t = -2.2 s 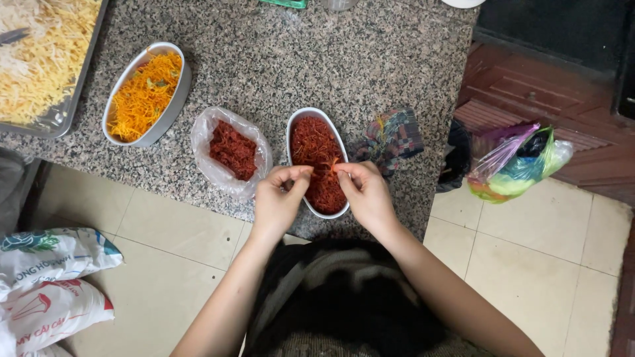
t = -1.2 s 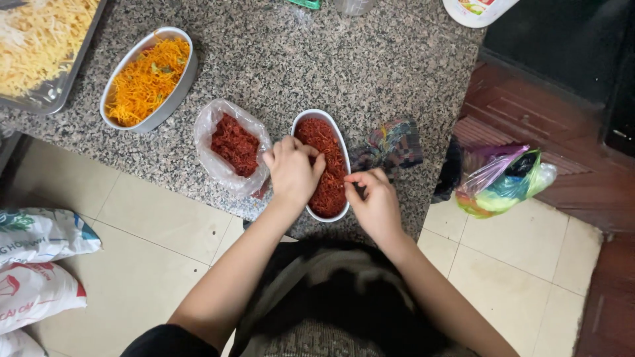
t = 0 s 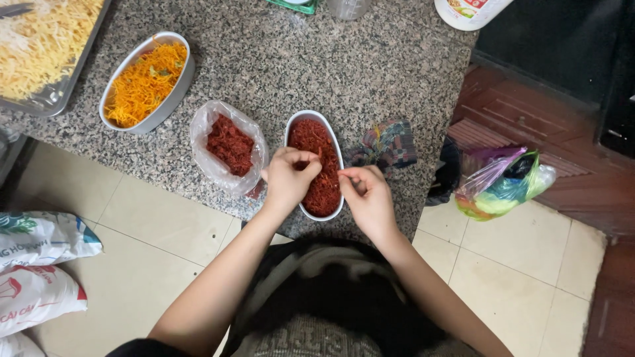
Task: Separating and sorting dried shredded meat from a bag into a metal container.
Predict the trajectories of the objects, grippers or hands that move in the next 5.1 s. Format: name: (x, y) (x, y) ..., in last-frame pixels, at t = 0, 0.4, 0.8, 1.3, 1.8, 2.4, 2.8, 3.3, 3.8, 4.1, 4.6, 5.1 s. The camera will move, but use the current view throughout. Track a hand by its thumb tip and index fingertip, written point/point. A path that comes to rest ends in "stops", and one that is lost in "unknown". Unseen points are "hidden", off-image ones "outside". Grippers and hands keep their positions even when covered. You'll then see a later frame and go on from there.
small piece of red dried meat: hidden hidden hidden hidden hidden hidden (210, 143) (220, 153) (251, 180) (282, 195) (317, 202) (337, 186)
left hand: (316, 166)/(312, 162) (325, 183)/(322, 176) (315, 183)/(314, 175) (312, 191)/(306, 185) (298, 193)/(299, 181) (236, 151)/(236, 141) (215, 150)/(210, 145) (219, 158)/(216, 156) (245, 189)/(249, 183) (277, 203)/(276, 192) (314, 205)/(310, 197) (327, 193)/(325, 186)
right hand: (342, 181)/(341, 175) (332, 179)/(334, 176) (334, 181)/(339, 183) (328, 191)/(329, 184) (328, 193)/(326, 184) (326, 194)/(324, 187) (329, 187)/(327, 179) (314, 203)/(311, 197) (274, 188)/(271, 181) (288, 204)/(293, 199) (348, 205)/(351, 206) (346, 195)/(346, 188)

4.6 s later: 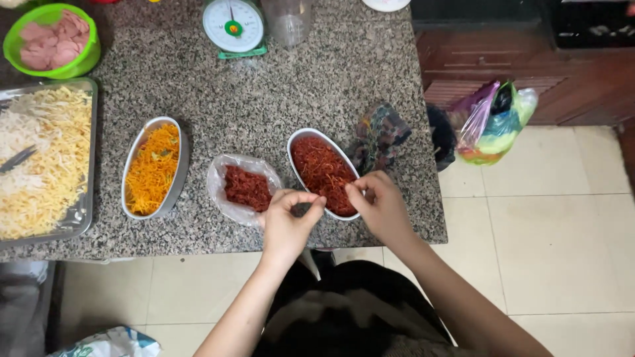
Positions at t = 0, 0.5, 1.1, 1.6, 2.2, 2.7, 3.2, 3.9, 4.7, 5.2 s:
small piece of red dried meat: (323, 199) (335, 180) (335, 179) (336, 177) (324, 176) hidden hidden hidden hidden hidden
small piece of red dried meat: hidden hidden hidden hidden hidden hidden hidden (248, 202) (322, 192) (327, 188)
left hand: (322, 203)/(315, 198) (329, 189)/(325, 185) (335, 189)/(329, 185) (334, 184)/(327, 180) (322, 179)/(322, 178) (340, 191)/(335, 176) (253, 208)/(248, 196) (252, 210)/(242, 206) (315, 193)/(324, 199) (321, 189)/(327, 199)
right hand: (350, 191)/(354, 191) (345, 184)/(343, 178) (343, 177)/(341, 175) (340, 180)/(340, 179) (349, 172)/(354, 173) (349, 183)/(351, 175) (346, 185)/(344, 180) (340, 186)/(337, 182) (331, 190)/(333, 172) (342, 180)/(340, 173)

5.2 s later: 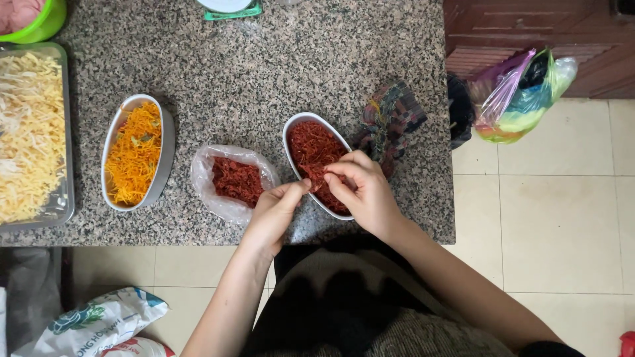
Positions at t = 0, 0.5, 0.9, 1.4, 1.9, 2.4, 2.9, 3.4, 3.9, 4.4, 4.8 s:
small piece of red dried meat: hidden hidden hidden hidden (242, 186) (325, 176) (324, 176) (326, 175) (311, 173) (329, 178) (313, 174)
left hand: (306, 184)/(314, 193) (300, 182)/(308, 191) (300, 180)/(311, 187) (299, 181)/(309, 190) (242, 191)/(237, 198) (320, 182)/(315, 174) (318, 180)/(313, 172) (326, 185)/(317, 178) (312, 176)/(306, 173) (328, 188)/(318, 180) (312, 178)/(307, 171)
right hand: (328, 179)/(327, 170) (342, 173)/(340, 164) (328, 184)/(327, 172) (345, 172)/(345, 166) (347, 170)/(347, 167) (333, 181)/(333, 180) (333, 184)/(334, 181) (334, 181)/(332, 170) (349, 174)/(349, 169) (336, 181)/(336, 174) (347, 177)/(347, 172)

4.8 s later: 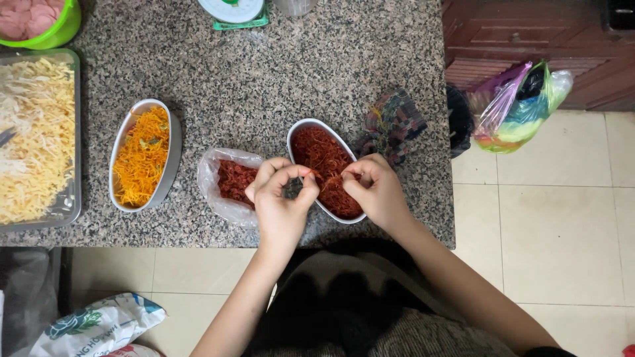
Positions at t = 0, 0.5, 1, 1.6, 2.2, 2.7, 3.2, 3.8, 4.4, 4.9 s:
small piece of red dried meat: hidden hidden (250, 188) (318, 183) (318, 183) (323, 186) (324, 179) (327, 180) (328, 182) hidden
left hand: (312, 179)/(307, 173) (320, 186)/(315, 178) (252, 191)/(248, 189) (305, 193)/(299, 184) (315, 195)/(311, 189) (321, 198)/(317, 191) (318, 186)/(318, 180) (324, 189)/(320, 182) (327, 190)/(321, 186) (320, 184)/(320, 176)
right hand: (346, 180)/(346, 175) (340, 178)/(339, 172) (341, 176)/(337, 172) (336, 179)/(333, 176) (330, 184)/(325, 182) (331, 188)/(329, 186) (337, 185)/(335, 180) (335, 187)/(334, 182) (332, 190)/(333, 185) (343, 183)/(350, 175)

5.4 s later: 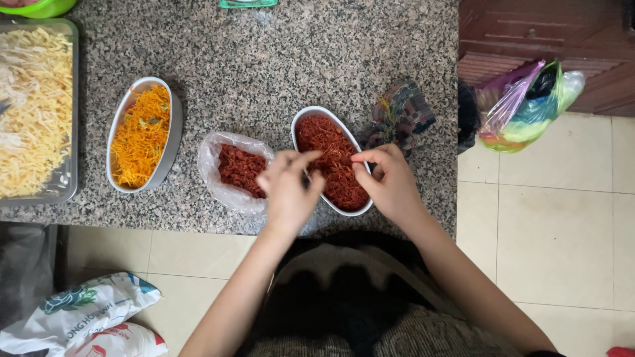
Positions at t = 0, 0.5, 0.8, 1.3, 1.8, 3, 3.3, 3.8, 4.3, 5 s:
oval metal tin of red shredded meat: (331, 161) (324, 158) (320, 157) (321, 155) (324, 156) (315, 167) (309, 176) (279, 191) stops
clump of red dried meat: hidden hidden hidden hidden hidden hidden hidden (267, 173) (310, 172) (350, 159)
left hand: (319, 176)/(319, 157) (301, 207)/(299, 193) (309, 203)/(305, 197) (306, 200)/(304, 194) (318, 172)/(316, 162) (242, 176)/(233, 166) (244, 180)/(233, 176) (269, 189)/(255, 179) (302, 193)/(291, 179) (268, 170)/(259, 164)
right hand: (358, 169)/(355, 157) (332, 213)/(344, 148) (342, 206)/(351, 143) (339, 205)/(345, 146) (333, 209)/(353, 150) (328, 212)/(352, 153) (330, 211)/(355, 155) (333, 168)/(331, 160) (332, 169)/(332, 165) (365, 159)/(360, 157)

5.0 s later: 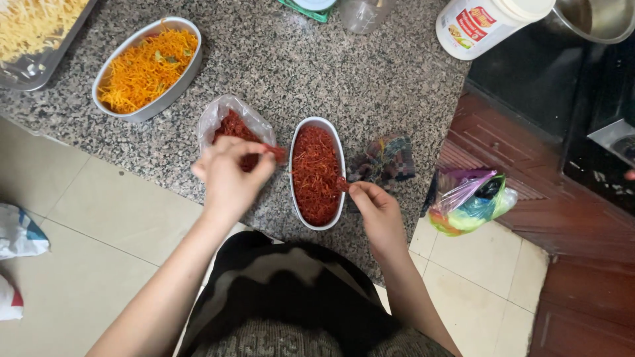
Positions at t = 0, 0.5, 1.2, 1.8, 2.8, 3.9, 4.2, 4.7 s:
clump of red dried meat: (342, 184) (334, 180) (330, 182) (328, 181) (328, 188) (327, 186) (332, 184) hidden
left hand: (274, 163)/(265, 154) (311, 181)/(311, 172) (321, 195)/(316, 181) (319, 192)/(316, 183) (318, 194)/(317, 187) (316, 188)/(323, 191) (314, 186)/(319, 190) (322, 194)/(314, 190)
right hand: (356, 189)/(350, 186) (347, 184)/(340, 182) (335, 190)/(336, 180) (341, 185)/(338, 182) (337, 192)/(332, 188) (336, 190)/(332, 187) (350, 185)/(344, 183) (347, 187)/(345, 182)

